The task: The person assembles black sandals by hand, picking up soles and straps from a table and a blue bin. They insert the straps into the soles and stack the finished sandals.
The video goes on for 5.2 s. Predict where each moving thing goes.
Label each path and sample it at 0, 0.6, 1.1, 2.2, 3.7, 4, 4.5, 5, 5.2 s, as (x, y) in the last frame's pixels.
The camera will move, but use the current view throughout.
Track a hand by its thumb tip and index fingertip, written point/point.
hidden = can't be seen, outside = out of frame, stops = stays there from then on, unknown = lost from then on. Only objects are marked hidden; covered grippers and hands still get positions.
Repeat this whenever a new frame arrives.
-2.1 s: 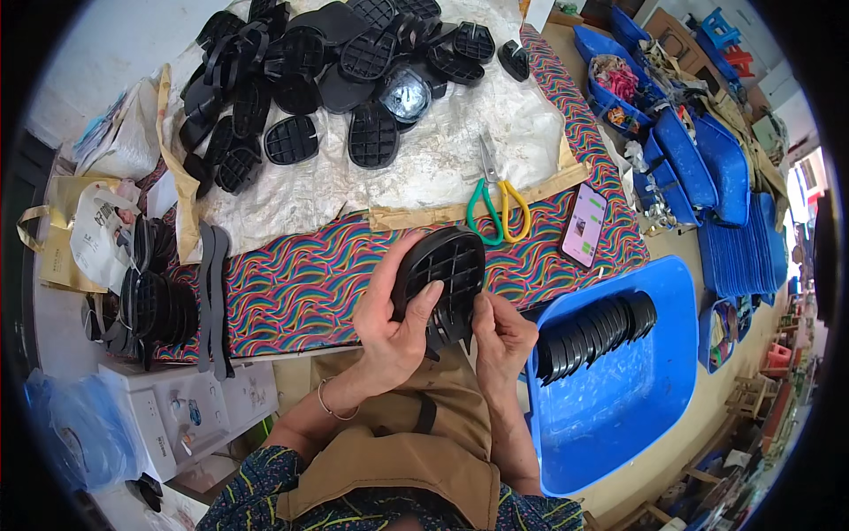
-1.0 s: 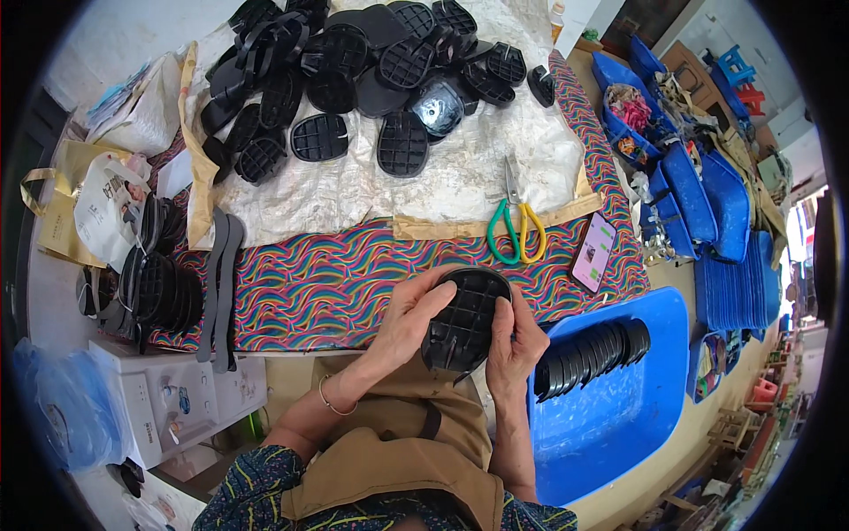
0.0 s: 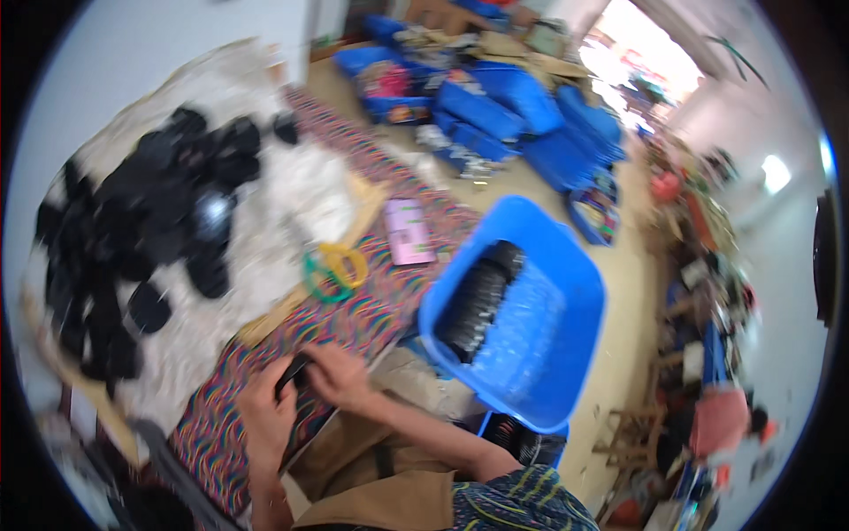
black heel block with edge strip: (293, 374) (295, 379) (294, 383) (290, 383) (290, 393) (287, 388) (283, 383) (303, 359) (298, 353)
left hand: (285, 384)/(285, 359) (288, 391)/(291, 362) (290, 392)/(290, 363) (273, 400)/(275, 348) (298, 394)/(256, 360) (285, 393)/(261, 377) (279, 389)/(264, 389) (290, 366)/(269, 346) (290, 370)/(274, 346)
right hand: (311, 367)/(306, 345) (312, 375)/(307, 342) (304, 381)/(297, 345) (305, 369)/(299, 340) (306, 390)/(279, 374) (302, 385)/(280, 368) (299, 377)/(281, 360) (326, 342)/(318, 332) (321, 341)/(317, 328)

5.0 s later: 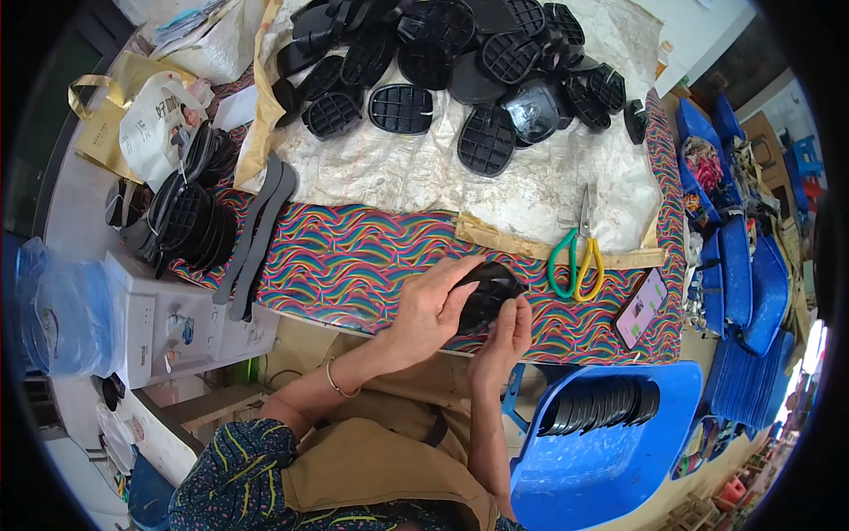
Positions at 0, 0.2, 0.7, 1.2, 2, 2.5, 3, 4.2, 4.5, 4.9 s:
black heel block with edge strip: (484, 295) (490, 288) (491, 295) (494, 290) (486, 282) (489, 292) (481, 289) (472, 272) (458, 264) (446, 262)
left hand: (471, 289)/(477, 256) (466, 291)/(484, 263) (474, 300)/(495, 285) (474, 291)/(496, 279) (471, 280)/(492, 264) (478, 297)/(497, 275) (481, 288)/(496, 273) (472, 271)/(491, 256) (461, 258)/(476, 241) (443, 239)/(454, 222)
right hand: (513, 304)/(515, 289) (516, 302)/(524, 289) (502, 286)/(507, 305) (506, 272)/(505, 296) (504, 299)/(512, 274) (501, 302)/(510, 295) (485, 297)/(491, 302) (485, 279)/(492, 289) (477, 271)/(484, 282) (473, 284)/(480, 293)

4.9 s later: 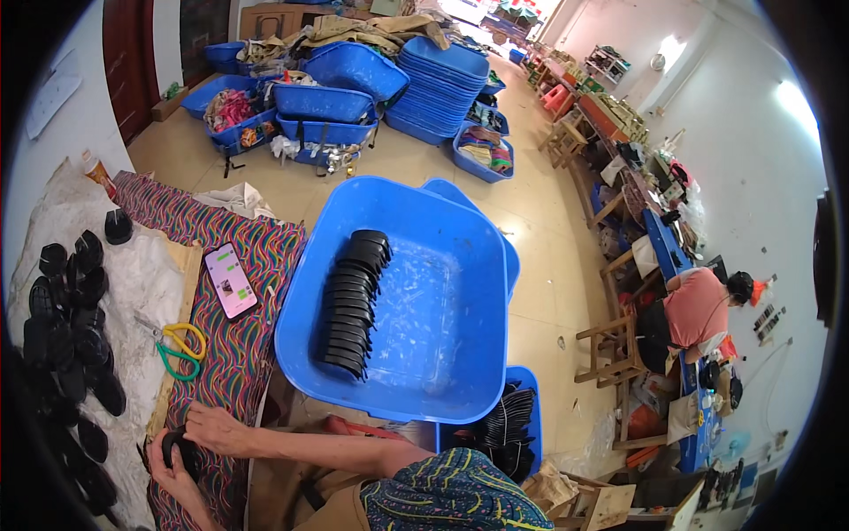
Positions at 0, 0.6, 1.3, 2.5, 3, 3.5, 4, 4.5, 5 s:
black heel block with edge strip: (180, 453) (211, 442) (198, 430) (216, 457) (225, 472) (226, 475) (218, 476) (203, 475) hidden
left hand: (168, 448)/(157, 435) (221, 481)/(228, 472) (178, 458)/(186, 446) (189, 466)/(190, 453) (193, 471)/(201, 458) (199, 467)/(205, 459) (182, 469)/(187, 458) (188, 506)/(156, 442) unknown
right hand: (194, 438)/(200, 434) (210, 399)/(202, 420) (215, 408)/(205, 406) (206, 426)/(208, 431) (205, 435)/(212, 445) (204, 442)/(213, 451) (210, 451)/(209, 456) (206, 427)/(198, 434) (208, 443)/(206, 444)

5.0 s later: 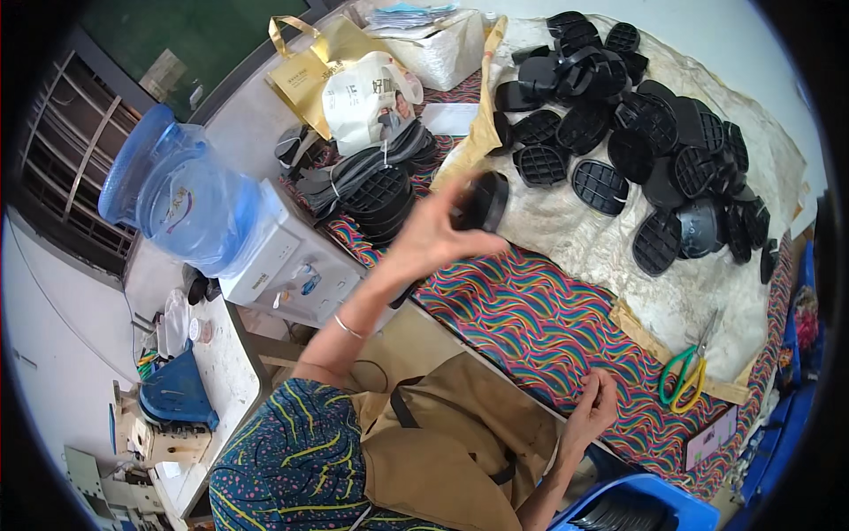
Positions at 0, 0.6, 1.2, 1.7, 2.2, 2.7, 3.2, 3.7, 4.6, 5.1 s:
black heel block with edge strip: (480, 203) (388, 180) (378, 180) stops
left hand: (504, 248)/(486, 178) (404, 197)/(389, 149) (471, 232)/(464, 194) unknown
right hand: (596, 380)/(594, 373) (594, 381)/(595, 374) (581, 384)/(584, 378) (556, 366)/(579, 359) (563, 363)/(583, 358) (562, 359)/(582, 356) stops

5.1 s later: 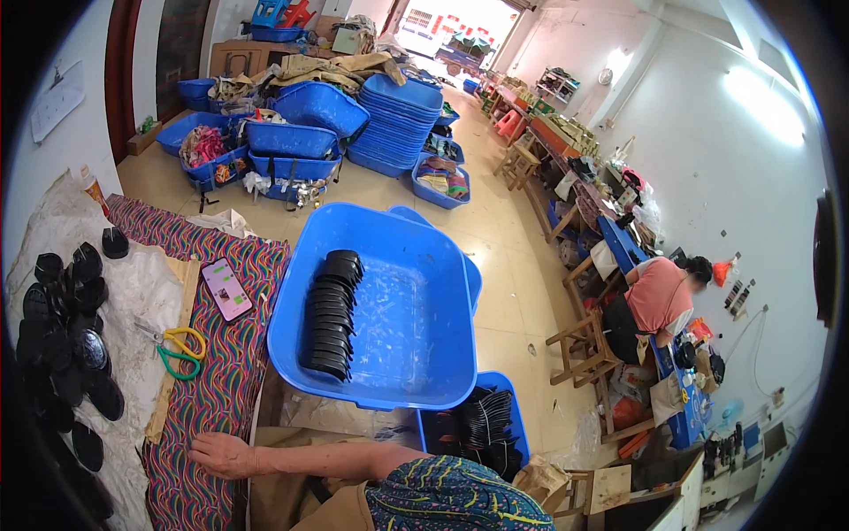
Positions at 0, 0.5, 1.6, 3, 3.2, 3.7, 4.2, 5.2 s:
long dark gray strip: hidden hidden (235, 447) (240, 432) (245, 433) (245, 432) (219, 426) (199, 455)
right hand: (209, 469)/(196, 455) (212, 466)/(199, 455) (231, 425)/(223, 424) (231, 434)/(228, 436) (229, 426)/(231, 428) (232, 431)/(236, 432) (220, 430)/(221, 434) (201, 468)/(190, 450)

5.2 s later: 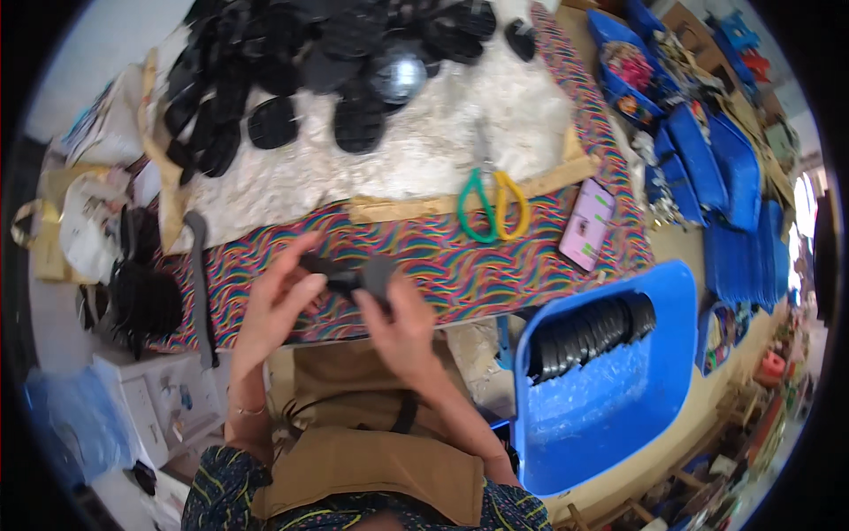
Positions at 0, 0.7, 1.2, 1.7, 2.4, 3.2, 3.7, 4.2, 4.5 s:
black gridded heel block: (332, 272) (345, 306) (341, 306) (349, 300) (350, 298) (355, 295) (381, 279) (376, 284) (376, 285)
long dark gray strip: (379, 289) (544, 342) (410, 297) (412, 296) (415, 297) (410, 302) (398, 287) (397, 278) (396, 277)
left hand: (320, 280)/(318, 237) (367, 308)/(364, 272) (362, 299)/(363, 269) (368, 292)/(372, 269) (368, 290)/(374, 265) (362, 277)/(365, 253) (367, 262)/(367, 232) (363, 254)/(360, 228) (363, 255)/(359, 229)
right hand: (363, 296)/(379, 276) (560, 301)/(532, 310) (405, 282)/(403, 284) (403, 280)/(400, 282) (408, 287)/(404, 283) (419, 315)/(411, 311) (408, 303)/(408, 287) (398, 291)/(410, 283) (398, 290)/(408, 281)

